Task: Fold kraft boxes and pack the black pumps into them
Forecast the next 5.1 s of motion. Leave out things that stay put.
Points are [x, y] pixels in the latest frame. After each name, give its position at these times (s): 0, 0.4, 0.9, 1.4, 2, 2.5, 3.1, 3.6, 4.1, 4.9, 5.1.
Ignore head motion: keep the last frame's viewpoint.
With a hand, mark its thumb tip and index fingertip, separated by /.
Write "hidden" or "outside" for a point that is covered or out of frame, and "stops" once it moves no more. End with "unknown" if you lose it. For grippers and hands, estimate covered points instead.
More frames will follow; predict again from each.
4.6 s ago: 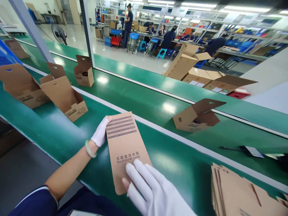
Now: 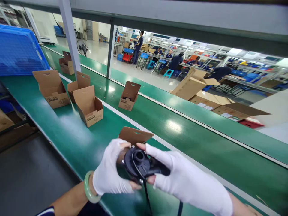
kraft box: [133, 139] [136, 148] [133, 143] [134, 145] [134, 145] [134, 141] [141, 140] [191, 116] stops
black pump with cable: [139, 163] [127, 147] [124, 151] [128, 155] [128, 155] [125, 150] [134, 144] [186, 117] stops
kraft box: hidden hidden hidden hidden hidden hidden hidden outside outside [177, 190] [164, 184]
left hand: [140, 185]/[130, 145] [119, 151]/[122, 134] [117, 150]/[119, 135] [117, 150]/[119, 135] [116, 150]/[118, 136] [119, 151]/[119, 136] [123, 157]/[122, 137] [156, 130]/[153, 123] [149, 144]/[144, 135] [151, 144]/[148, 142] [154, 156]/[152, 153]
right hand: [147, 174]/[135, 143] [129, 148]/[129, 146] [126, 153]/[127, 152] outside/[127, 208] [156, 144]/[155, 143] [134, 148]/[130, 146] [146, 161]/[139, 157] outside outside [207, 190]/[214, 192] [179, 178]/[180, 175]

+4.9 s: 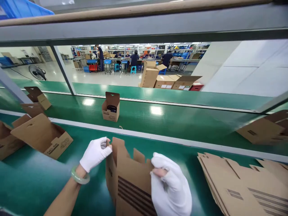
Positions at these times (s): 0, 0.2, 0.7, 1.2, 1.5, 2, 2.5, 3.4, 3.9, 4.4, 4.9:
kraft box: [130, 183] [124, 183] [132, 183] [134, 194] [134, 198] [137, 213] [112, 169] [107, 184] [105, 179] [105, 176] [108, 182]
left hand: [113, 147]/[113, 145] [117, 158]/[119, 154] [119, 215]/[125, 169] outside/[131, 178] outside/[120, 161] outside/[127, 170] [97, 138]/[102, 140] [110, 164]/[107, 174] [104, 156]/[109, 160] [110, 156]/[111, 162] [114, 164]/[113, 171]
right hand: [153, 168]/[150, 168] [135, 168]/[135, 165] [127, 214]/[135, 209] [142, 178]/[132, 168] [148, 185]/[133, 177] [134, 207]/[130, 188] [129, 211]/[119, 200] [118, 157]/[120, 163] [122, 127]/[123, 125] [114, 149]/[121, 154] [124, 171]/[126, 167]

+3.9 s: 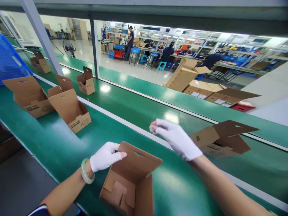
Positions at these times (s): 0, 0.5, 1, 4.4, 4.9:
kraft box: [130, 180] [134, 179] [135, 186] [124, 140] [124, 140]
black pump with cable: hidden hidden hidden [205, 145] [123, 169]
left hand: [128, 153]/[129, 157] [135, 156]/[132, 161] [139, 167]/[134, 172] unknown
right hand: [154, 130]/[152, 127] [146, 154]/[148, 159] [152, 181]/[152, 175] [199, 149]/[211, 136] outside/[146, 179]

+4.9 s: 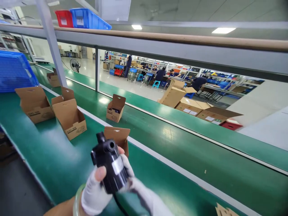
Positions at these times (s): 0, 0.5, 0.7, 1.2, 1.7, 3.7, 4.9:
kraft box: [117, 139] [117, 139] [117, 139] [117, 139] [119, 146] [115, 143] [150, 119]
black pump with cable: [109, 163] [118, 176] [120, 212] [123, 154] [116, 155] hidden [150, 119]
left hand: [103, 167]/[121, 150] outside/[121, 177] outside/[121, 205] [108, 168]/[100, 135] [103, 152]/[105, 136] [106, 156]/[104, 138] [135, 150]/[132, 141]
right hand: outside/[130, 179] [147, 201]/[134, 192] [118, 177]/[115, 176] [118, 156]/[117, 136] [110, 154]/[112, 153] unknown

